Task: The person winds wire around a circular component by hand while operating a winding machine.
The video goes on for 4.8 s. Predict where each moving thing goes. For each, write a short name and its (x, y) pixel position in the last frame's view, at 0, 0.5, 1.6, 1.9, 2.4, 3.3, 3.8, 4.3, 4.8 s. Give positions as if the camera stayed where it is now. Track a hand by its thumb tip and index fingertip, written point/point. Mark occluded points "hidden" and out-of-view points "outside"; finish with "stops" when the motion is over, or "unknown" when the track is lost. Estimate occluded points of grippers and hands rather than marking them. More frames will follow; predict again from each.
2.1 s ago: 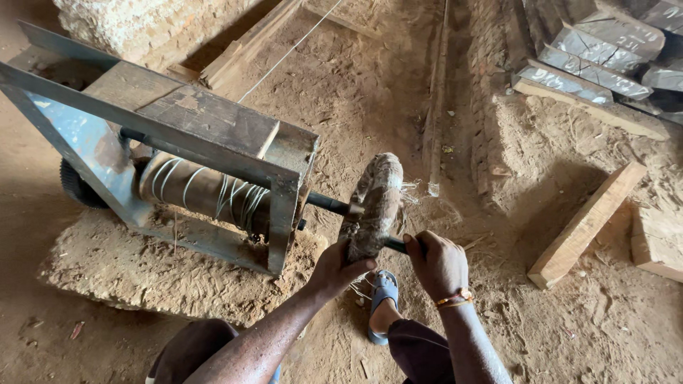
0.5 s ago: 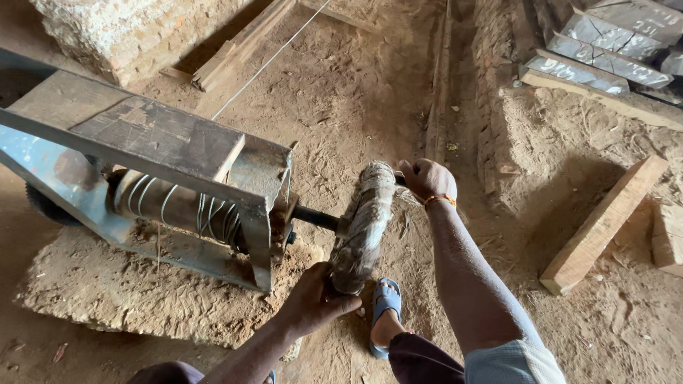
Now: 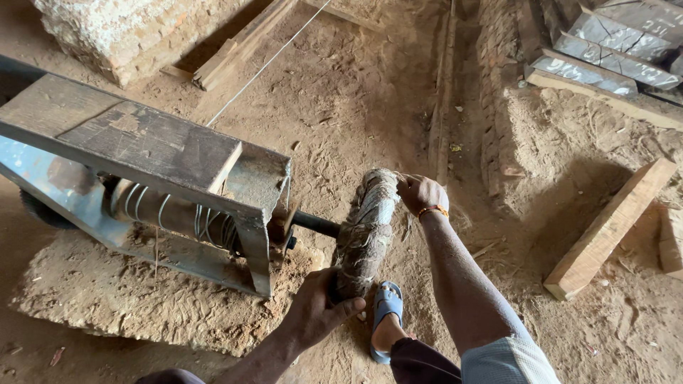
left hand: (363, 301)/(355, 288) (367, 306)/(352, 265) (368, 298)/(358, 256) (366, 306)/(358, 258) (358, 310)/(338, 253) (346, 334)/(344, 276) (345, 331)/(333, 259) (347, 314)/(344, 264) (356, 304)/(356, 272)
right hand: (402, 180)/(402, 181) (398, 192)/(402, 200) (378, 244)/(382, 243) (370, 273)/(375, 270) (376, 283)/(377, 279) (362, 295)/(369, 307) (366, 297)/(371, 318) (368, 294)/(372, 291) (345, 233)/(362, 186)

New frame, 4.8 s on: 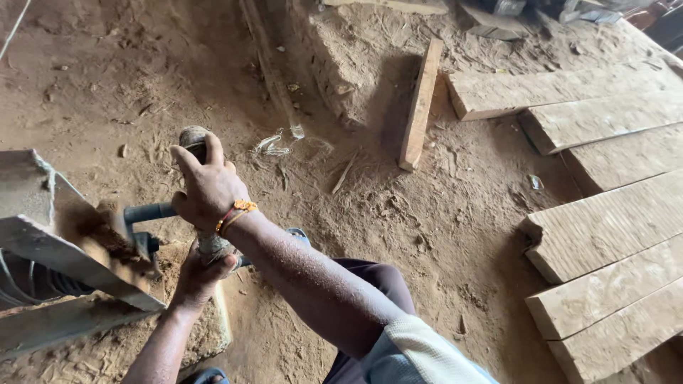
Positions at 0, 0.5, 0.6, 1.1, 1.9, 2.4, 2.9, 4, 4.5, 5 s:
left hand: (232, 260)/(224, 235) (213, 244)/(221, 237) (208, 244)/(220, 242) (216, 263)/(209, 234) (235, 265)/(223, 257) (233, 259)/(222, 255) (212, 262)/(223, 245) (202, 238)/(207, 229) (200, 260)/(212, 261) (221, 286)/(215, 271)
right hand: (180, 201)/(171, 148) (172, 171)/(165, 136) (166, 165)/(161, 136) (177, 153)/(168, 131) (184, 149)/(177, 145) (186, 147)/(176, 144) (181, 132)/(182, 117) (222, 172)/(238, 173) (222, 155)/(242, 159) (219, 136)/(240, 143)

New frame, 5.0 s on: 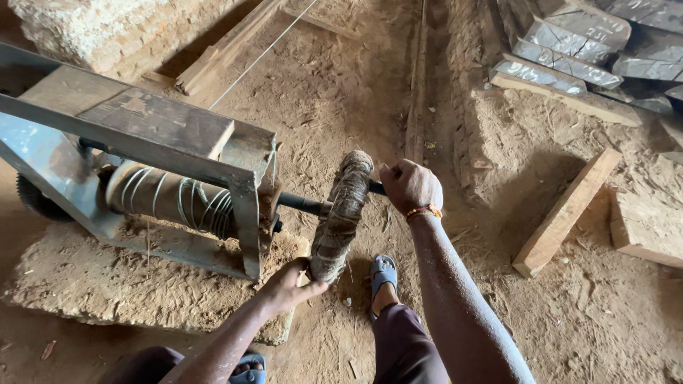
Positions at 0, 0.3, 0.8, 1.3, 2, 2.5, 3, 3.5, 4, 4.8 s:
left hand: (323, 287)/(321, 272) (330, 281)/(327, 265) (331, 279)/(329, 264) (334, 278)/(329, 259) (334, 283)/(328, 263) (332, 280)/(326, 261) (334, 277)/(329, 261) (338, 270)/(329, 254) (334, 270)/(331, 254) (330, 265)/(335, 260)
right hand: (382, 168)/(393, 179) (384, 163)/(394, 173) (386, 153)/(395, 162) (387, 152)/(397, 162) (385, 149)/(394, 160) (383, 149)/(392, 159) (379, 153)/(390, 163) (383, 159)/(389, 174) (382, 189)/(383, 178) (381, 209)/(381, 197)

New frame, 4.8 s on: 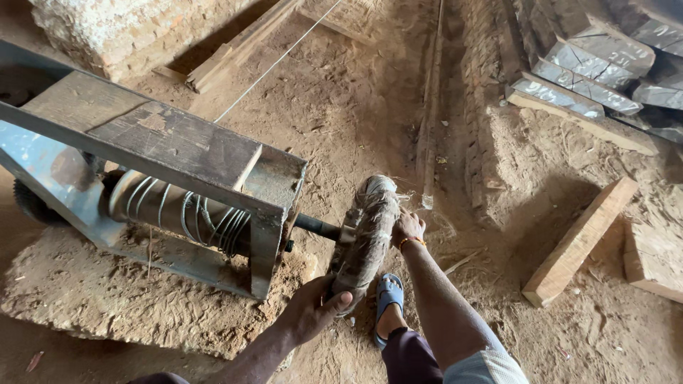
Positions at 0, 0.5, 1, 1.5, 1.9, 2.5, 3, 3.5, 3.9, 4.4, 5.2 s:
left hand: (349, 296)/(350, 286) (353, 292)/(351, 285) (352, 286)/(354, 280) (356, 295)/(358, 285) (356, 302)/(350, 296) (347, 312)/(348, 275) (349, 317)/(344, 303) (345, 323)/(348, 294) (343, 325)/(335, 262) (342, 322)/(339, 260) (350, 309)/(346, 267)
right hand: (393, 225)/(393, 213) (389, 230)/(392, 221) (378, 240)/(384, 227) (377, 252)/(382, 240) (382, 264)/(381, 252) (370, 278)/(374, 265) (367, 288)/(372, 275) (358, 294)/(357, 289) (357, 299)/(360, 302) (362, 312)/(363, 313) (385, 249)/(406, 221)

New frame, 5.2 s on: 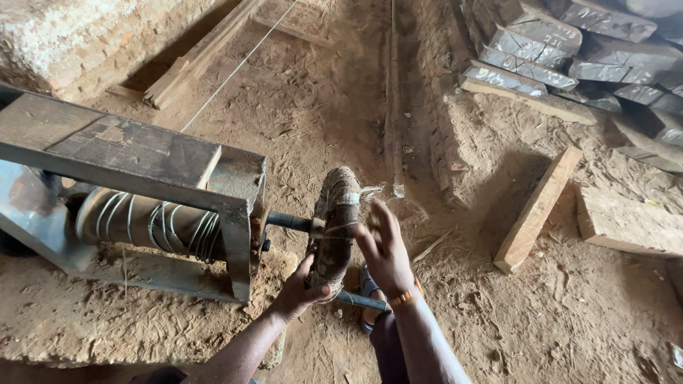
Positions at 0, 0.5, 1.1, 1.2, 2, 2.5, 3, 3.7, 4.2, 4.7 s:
cloth-wrapped winch handwheel with crank handle: (334, 231) (331, 237) (332, 232) (331, 231) (333, 231) (333, 232) (327, 235) (323, 240) (327, 233) (330, 232)
left hand: (327, 292)/(322, 258) (326, 284)/(320, 259) (320, 273)/(310, 252) (322, 276)/(317, 256) (335, 302)/(327, 280) (335, 297)/(322, 287) (317, 287)/(322, 272) (318, 277)/(321, 270) (323, 287)/(321, 278) (331, 295)/(325, 281)
right hand: (352, 231)/(370, 204) (317, 206)/(323, 188) (323, 183)/(319, 173) (323, 181)/(318, 172) (326, 176)/(318, 175) (329, 181)/(317, 176) (327, 158)/(334, 158) (319, 194)/(321, 178) (324, 181)/(321, 172) (327, 174)/(322, 174)

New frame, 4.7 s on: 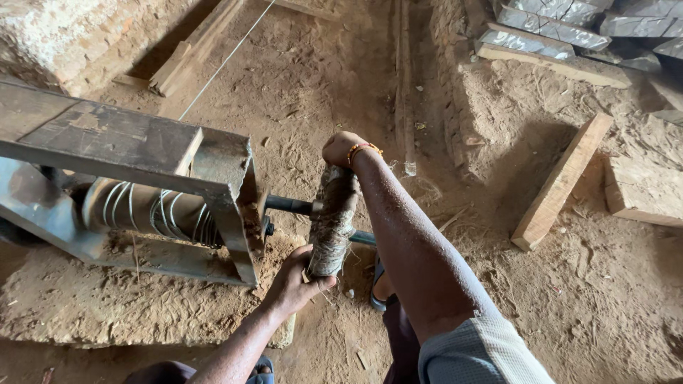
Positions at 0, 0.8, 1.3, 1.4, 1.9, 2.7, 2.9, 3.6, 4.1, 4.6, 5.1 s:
cloth-wrapped winch handwheel with crank handle: (333, 215) (327, 209) (334, 213) (328, 211) (319, 206) (309, 203) (316, 207) (320, 200) (314, 199) (313, 202) (328, 209)
left hand: (334, 281)/(329, 267) (318, 272)/(324, 251) (317, 266)/(325, 246) (314, 263)/(321, 242) (304, 251)/(310, 241) (310, 264)/(311, 237) (313, 262)/(315, 233) (310, 253)/(318, 238) (305, 263)/(306, 240) (312, 268)/(311, 244) (329, 272)/(325, 249)
right hand: (329, 155)/(325, 155) (326, 150)/(327, 153) (311, 178)/(331, 148) (314, 181)/(321, 148) (308, 152)/(308, 149) (303, 137)/(308, 140) (308, 131)/(313, 140) (349, 144)/(373, 168) (340, 139)/(366, 157) (343, 136)/(363, 150) (355, 142)/(371, 156)

